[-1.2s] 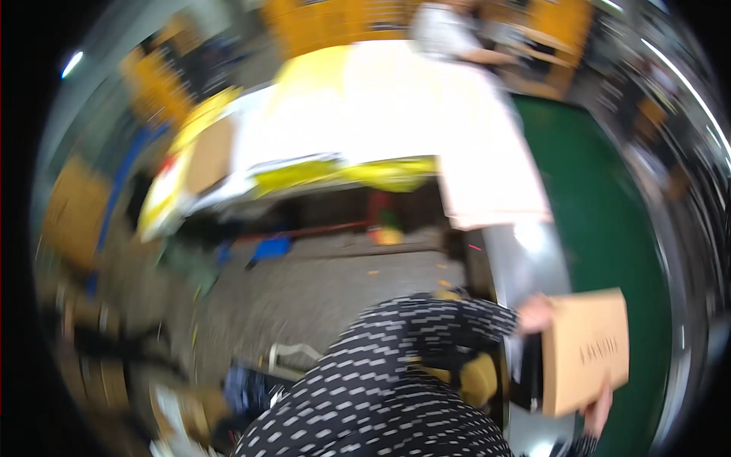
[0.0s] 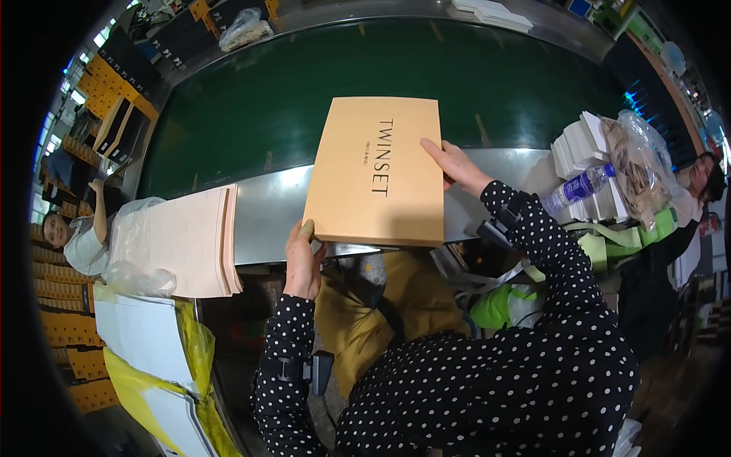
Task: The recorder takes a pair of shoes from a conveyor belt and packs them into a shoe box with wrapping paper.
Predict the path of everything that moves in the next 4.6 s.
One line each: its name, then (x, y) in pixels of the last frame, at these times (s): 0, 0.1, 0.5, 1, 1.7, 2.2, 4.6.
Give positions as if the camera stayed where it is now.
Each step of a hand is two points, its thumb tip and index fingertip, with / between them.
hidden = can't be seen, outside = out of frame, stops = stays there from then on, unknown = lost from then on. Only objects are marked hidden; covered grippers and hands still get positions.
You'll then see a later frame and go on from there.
tan TWINSET shoe box: (378, 169) (378, 168) (377, 168) (374, 168) (334, 121) (320, 103) hidden
left hand: (308, 221)/(315, 216) (309, 220)/(315, 213) (312, 206)/(309, 205) (368, 228)/(354, 182) (332, 172)/(323, 132) (311, 152)/(304, 115) (486, 328)/(465, 195)
right hand: (425, 139)/(426, 156) (424, 139)/(426, 155) (424, 147)/(427, 159) (425, 175)/(430, 166) (437, 187)/(450, 166) (438, 191)/(450, 168) (352, 374)/(352, 378)

